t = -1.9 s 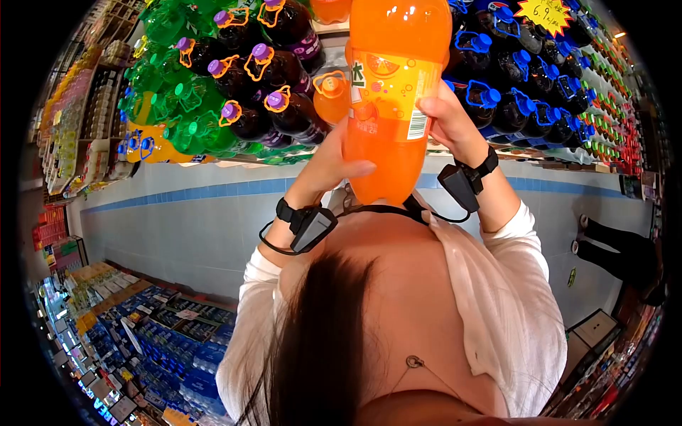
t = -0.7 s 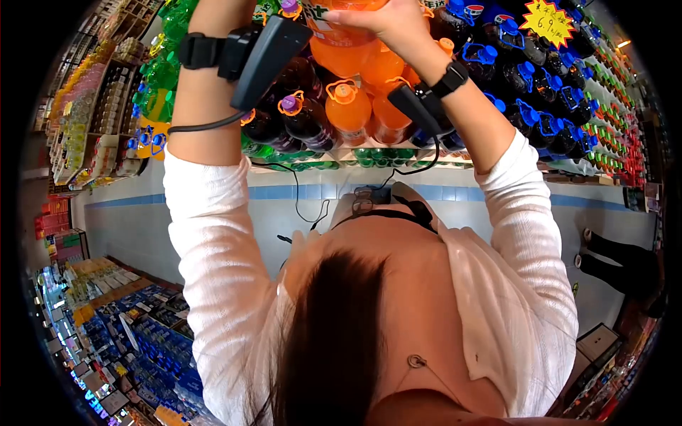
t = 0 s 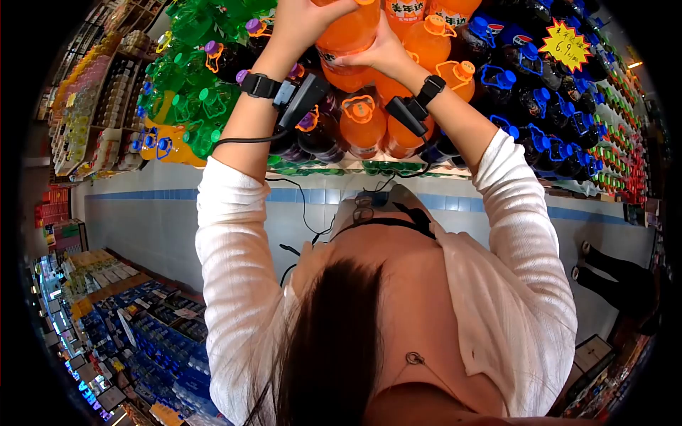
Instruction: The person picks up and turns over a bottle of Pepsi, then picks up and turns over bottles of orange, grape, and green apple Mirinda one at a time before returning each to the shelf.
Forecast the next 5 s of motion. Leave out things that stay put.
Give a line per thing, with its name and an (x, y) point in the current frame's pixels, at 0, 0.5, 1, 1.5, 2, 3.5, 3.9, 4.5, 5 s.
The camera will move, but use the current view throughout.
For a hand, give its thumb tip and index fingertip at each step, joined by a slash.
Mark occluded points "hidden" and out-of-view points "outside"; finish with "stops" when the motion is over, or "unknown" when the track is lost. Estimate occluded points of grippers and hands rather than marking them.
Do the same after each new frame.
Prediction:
orange Mirinda bottle: (350, 37) (349, 36) (347, 36) (339, 49) (353, 66) (356, 71) (356, 71) (357, 28) outside
left hand: (362, 1)/outside (363, 1)/outside (357, 6)/outside (340, 19)/(336, 9) (364, 41)/(348, 29) (367, 43)/(353, 35) (367, 44)/(352, 35) outside outside
right hand: (337, 62)/(357, 5) (332, 61)/(363, 9) (329, 59)/(363, 14) (336, 78)/(356, 36) (339, 70)/(357, 33) (374, 62)/(382, 44) (386, 66)/(393, 55) (390, 67)/(392, 57) (355, 14)/outside

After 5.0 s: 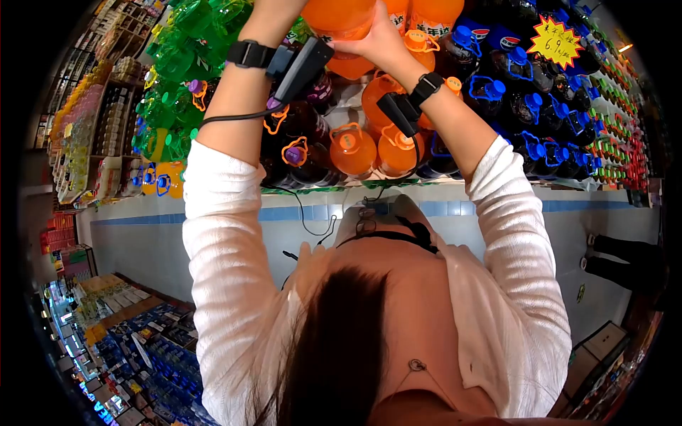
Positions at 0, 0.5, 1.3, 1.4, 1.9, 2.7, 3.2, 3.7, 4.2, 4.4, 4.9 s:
orange Mirinda bottle: (343, 21) (355, 36) (357, 66) stops
left hand: outside outside (368, 30)/(353, 23) (368, 31)/(353, 23) (360, 35)/(348, 27) (371, 47)/(360, 29) (374, 54)/(357, 26) (352, 107)/(332, 76) (339, 199)/(338, 192) (346, 211)/(346, 202) (365, 183)/(336, 162)
right hand: (328, 46)/outside (350, 59)/(356, 23) (344, 52)/(352, 35) (343, 52)/(350, 35) (346, 58)/(351, 38) (359, 65)/(367, 59) (373, 64)/(380, 49) (416, 77)/(411, 62) (334, 161)/(336, 123) (331, 154)/(341, 124) (335, 154)/(340, 140)

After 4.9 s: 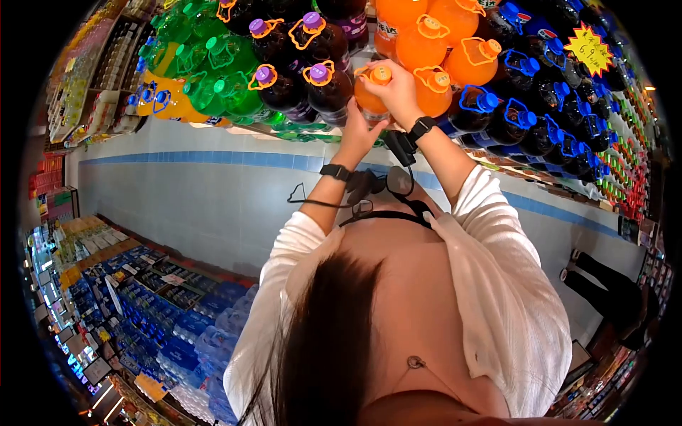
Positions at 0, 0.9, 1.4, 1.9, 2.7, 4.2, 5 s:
orange Mirinda bottle: (374, 96) (380, 95) (403, 88) (429, 102) (410, 83) (383, 95) (383, 114)
left hand: (385, 122)/(359, 95) (413, 116)/(354, 81) (438, 96)/(352, 19) (456, 53)/(416, 12) (447, 101)/(391, 40) (359, 43)/outside (406, 93)/(396, 71)
right hand: (364, 80)/(372, 69) (371, 77)/(386, 61) (472, 81)/(470, 15) (481, 133)/(435, 73) (413, 110)/(432, 65) (427, 165)/(406, 103) (394, 153)/(397, 106)

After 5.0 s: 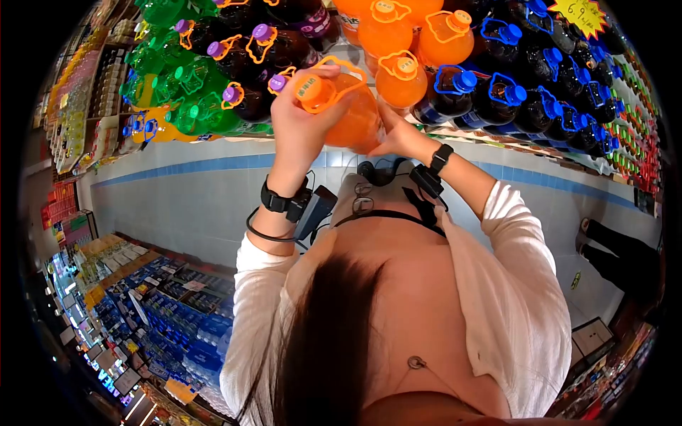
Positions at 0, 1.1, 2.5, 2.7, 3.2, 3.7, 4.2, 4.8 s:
orange Mirinda bottle: (346, 115) (351, 83) (353, 80) (350, 80) (343, 91) stops
grape Mirinda bottle: (294, 100) (294, 100) (294, 100) (294, 100) (294, 100) (287, 106) (286, 121) (268, 160)
left hand: (348, 96)/(334, 74) (361, 65)/(346, 57) (369, 90)/(326, 60) (369, 89)/(321, 61) (301, 161)/(296, 148) (263, 185)/(266, 175) (263, 168)/(266, 157) (270, 198)/(248, 135)
right hand: (366, 152)/(364, 102) (354, 107)/(344, 104) (351, 107)/(346, 105) (357, 110)/(351, 114) (286, 108)/(297, 78) (262, 91)/(287, 74) (270, 116)/(284, 103) (218, 159)/(223, 138)

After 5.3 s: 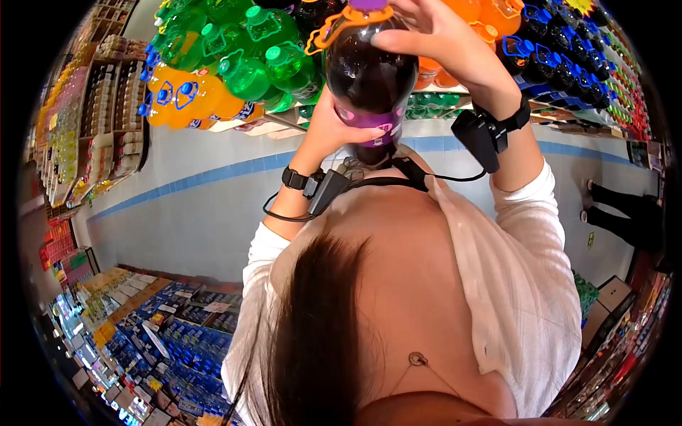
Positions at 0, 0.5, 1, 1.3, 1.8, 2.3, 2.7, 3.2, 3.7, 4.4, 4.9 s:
grape Mirinda bottle: (371, 94) (347, 96) (363, 86) (377, 83) (415, 75) (396, 73) (398, 70) (401, 74) (391, 57) (391, 52) (391, 47)
left hand: (383, 135)/(360, 73) (339, 94)/(342, 69) (377, 85)/(357, 61) (391, 79)/(363, 56) (342, 77)/(352, 69) (375, 7)/outside (408, 25)/(402, 19) (417, 49)/(409, 41) (410, 38)/(400, 33) (409, 36)/(393, 25) (410, 49)/(380, 22)
right hand: (378, 19)/outside (374, 121)/(348, 70) (375, 106)/(368, 60) (385, 101)/(378, 54) (460, 79)/(403, 58) (409, 105)/(391, 43) (403, 112)/(405, 52) (403, 104)/(402, 62) (393, 84)/(391, 77) (395, 77)/(388, 69) (392, 65)/(386, 54)

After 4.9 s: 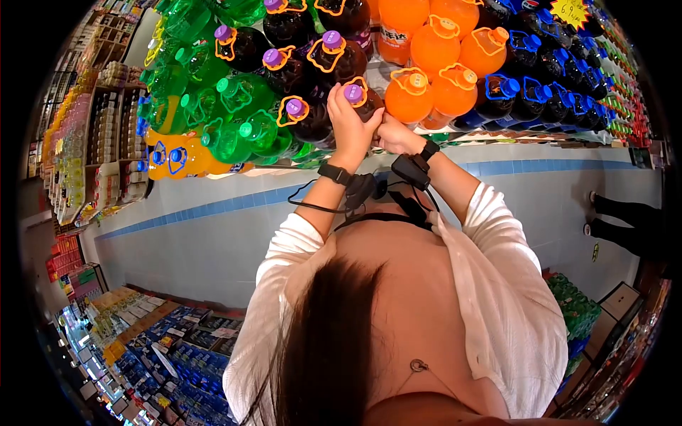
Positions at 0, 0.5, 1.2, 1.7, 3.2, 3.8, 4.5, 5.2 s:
grape Mirinda bottle: (310, 121) (310, 121) (310, 121) (305, 127) (295, 163) (270, 157) (272, 160) (291, 156)
left hand: (381, 111)/(347, 86) (382, 113)/(342, 84) (331, 178)/(317, 163) (293, 184)/(288, 169) (303, 208)/(264, 141) (265, 197)/(233, 129) (190, 156)/(222, 117) (209, 167)/(228, 128)
right hand: (366, 126)/(360, 113) (367, 129)/(362, 122) (310, 140)/(304, 100) (284, 126)/(295, 96) (258, 173)/(263, 139) (259, 169)/(264, 88) (287, 204)/(280, 148) (316, 192)/(288, 164)

